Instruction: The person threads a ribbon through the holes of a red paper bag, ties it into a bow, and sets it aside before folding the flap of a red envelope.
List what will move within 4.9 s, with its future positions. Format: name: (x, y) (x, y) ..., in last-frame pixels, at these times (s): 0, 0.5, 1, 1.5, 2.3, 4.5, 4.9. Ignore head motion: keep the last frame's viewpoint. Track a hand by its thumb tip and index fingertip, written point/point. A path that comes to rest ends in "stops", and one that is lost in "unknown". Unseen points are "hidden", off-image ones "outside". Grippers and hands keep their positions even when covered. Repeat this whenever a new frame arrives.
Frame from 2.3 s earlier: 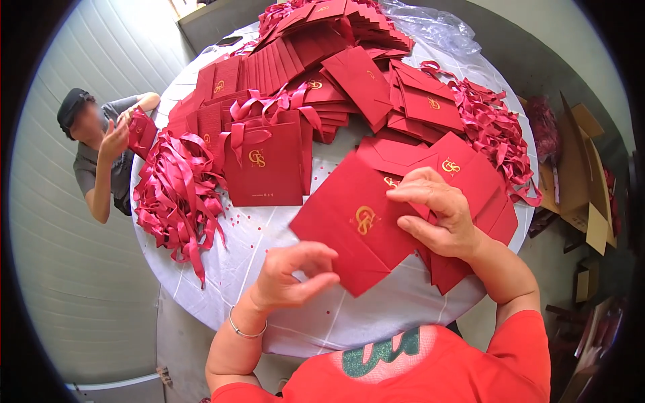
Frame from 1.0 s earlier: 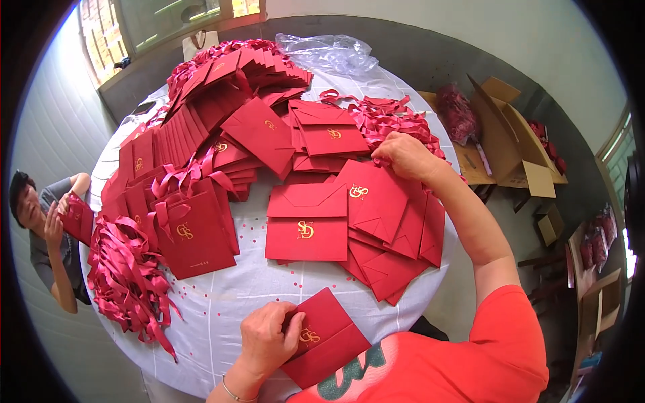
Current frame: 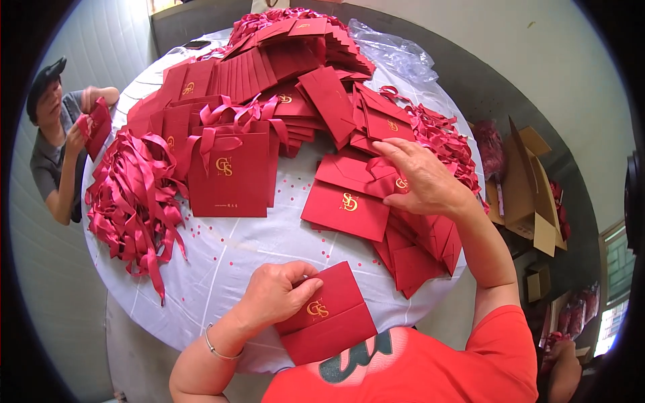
pink satin ribbon: (382, 180) (373, 194) (415, 200) (402, 214) (398, 218) (359, 275) (349, 281)
left hand: (317, 282)/(313, 279) (312, 280)/(309, 279) (310, 279)/(316, 279) (307, 280)/(323, 277) (309, 279)/(322, 277) (325, 297)/(317, 286) (318, 291)/(311, 279)
right hand: (389, 191)/(379, 148) (378, 208)/(364, 185) (363, 249)/(355, 244) (347, 277)/(341, 268) (336, 284)/(337, 280) (303, 238)/(313, 240) (327, 223)/(332, 224)

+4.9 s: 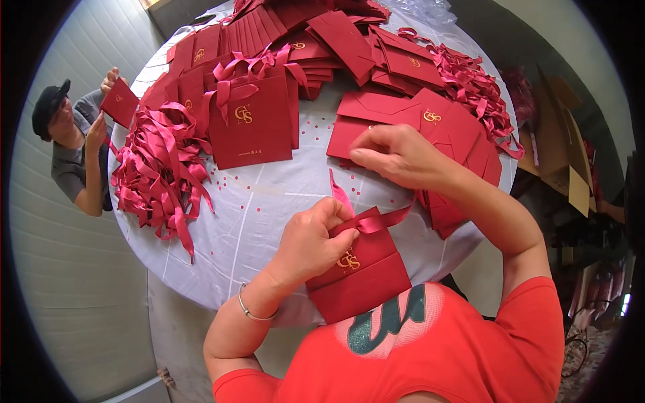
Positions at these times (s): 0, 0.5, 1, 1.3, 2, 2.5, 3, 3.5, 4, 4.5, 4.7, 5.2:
pink satin ribbon: (381, 221) (389, 209) (380, 191) (383, 177) (377, 193) (340, 214) (340, 208) (337, 209) (338, 207) (375, 210) (382, 205) (335, 196)
left hand: (349, 233)/(342, 220) (348, 230)/(346, 219) (345, 231)/(343, 221) (345, 231)/(341, 222) (334, 221)/(339, 211) (325, 226)/(329, 209) (307, 238)/(316, 233) (311, 240)/(317, 242) (312, 239)/(319, 242) (309, 236)/(317, 238) (310, 238)/(318, 240) (317, 241)/(325, 232)
right hand: (353, 158)/(359, 160) (395, 214)/(399, 229) (407, 153)/(408, 154) (417, 118)/(413, 118) (410, 117)/(403, 109) (356, 226)/(355, 219) (360, 221)/(361, 214) (344, 246)/(337, 237) (334, 243)/(346, 240) (341, 248)/(345, 249) (336, 246)/(338, 243) (354, 241)/(331, 221)

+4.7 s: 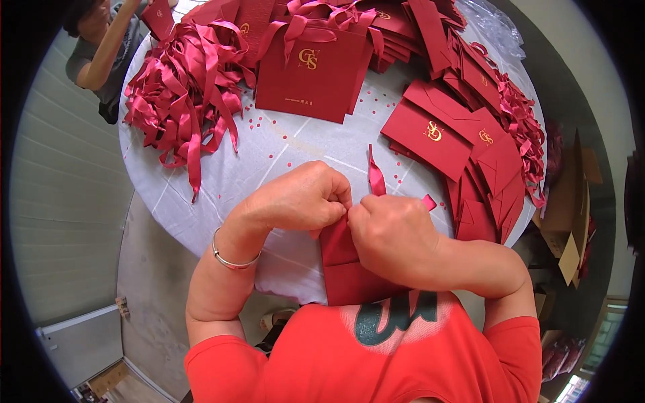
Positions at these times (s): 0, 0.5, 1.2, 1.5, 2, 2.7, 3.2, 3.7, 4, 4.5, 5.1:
red paper bag with gold logo: (367, 257) (375, 257) (381, 256) (383, 257) (387, 257) (385, 255) (379, 254) stops
pink satin ribbon: (423, 204) (380, 177) (408, 239) (426, 242) (417, 251) (392, 219) (388, 204) (379, 204) (384, 206) (374, 205) (376, 203)
left hand: (337, 212)/(344, 216) (346, 218)/(355, 211) (351, 231)/(359, 227) (354, 239)/(362, 233) (349, 242)/(360, 236) (354, 240)/(357, 228) (348, 224)/(349, 211) (348, 216)/(347, 210) (351, 218)/(349, 215) (349, 218)/(348, 211) (349, 217)/(349, 209)
right hand: (363, 229)/(367, 227) (384, 230)/(368, 202) (366, 203)/(358, 192) (360, 223)/(334, 212) (350, 225)/(332, 205) (374, 142)/(375, 133) (405, 226)/(414, 204) (402, 209)/(400, 204) (397, 173)/(395, 171) (375, 168)/(367, 162) (379, 171)/(376, 167)

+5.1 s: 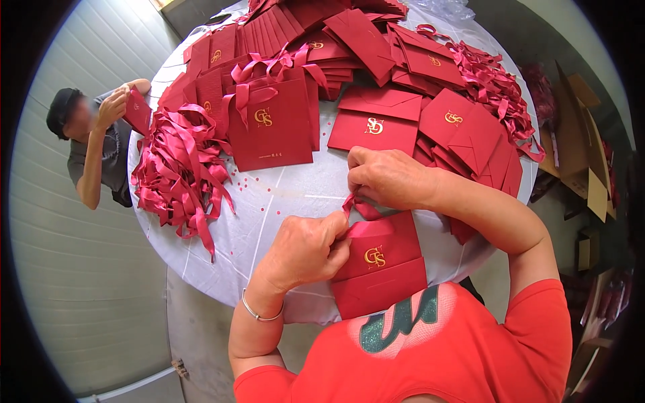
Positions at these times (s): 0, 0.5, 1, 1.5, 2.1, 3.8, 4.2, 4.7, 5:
red paper bag with gold logo: (377, 265) (332, 273) (335, 250) (339, 253) (342, 255) (346, 263) (352, 268) (352, 268) (338, 257)
pink satin ribbon: (363, 222) (342, 218) (336, 202) (337, 209) (344, 211) (343, 215) (342, 216) (355, 216) (338, 205)
left hand: (341, 241)/(336, 235) (307, 230)/(301, 222) (315, 209)/(308, 214) (343, 231)/(337, 227) (345, 239)/(341, 236) (325, 226)/(309, 215) (332, 229)/(319, 220) (335, 236)/(315, 221) (319, 225)/(292, 206)
right hand: (359, 191)/(357, 188) (370, 192)/(368, 188) (371, 193)/(367, 191) (369, 193)/(365, 191) (354, 165)/(359, 161) (363, 218)/(365, 209) (356, 238)/(357, 229) (376, 219)/(389, 211) (376, 235)/(371, 220)

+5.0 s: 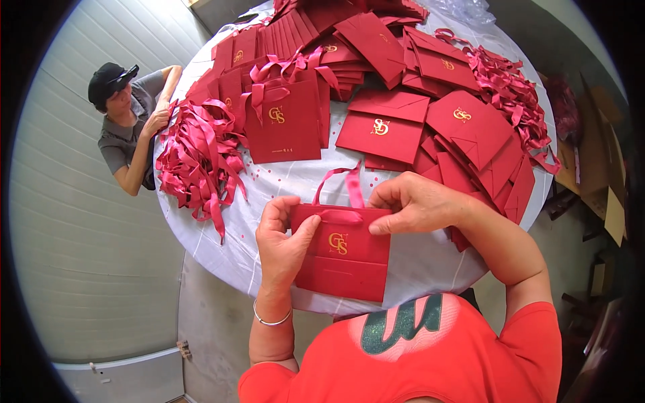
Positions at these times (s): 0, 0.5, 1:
red paper bag with gold logo: (340, 252) (337, 165) (340, 217)
pink satin ribbon: (345, 201) (290, 155) (280, 189)
left hand: (320, 218)/(297, 198) (296, 223)/(296, 195) (294, 215)/(267, 187)
right hand: (371, 232)/(370, 218) (316, 206)/(313, 181) (399, 140)/(404, 130)

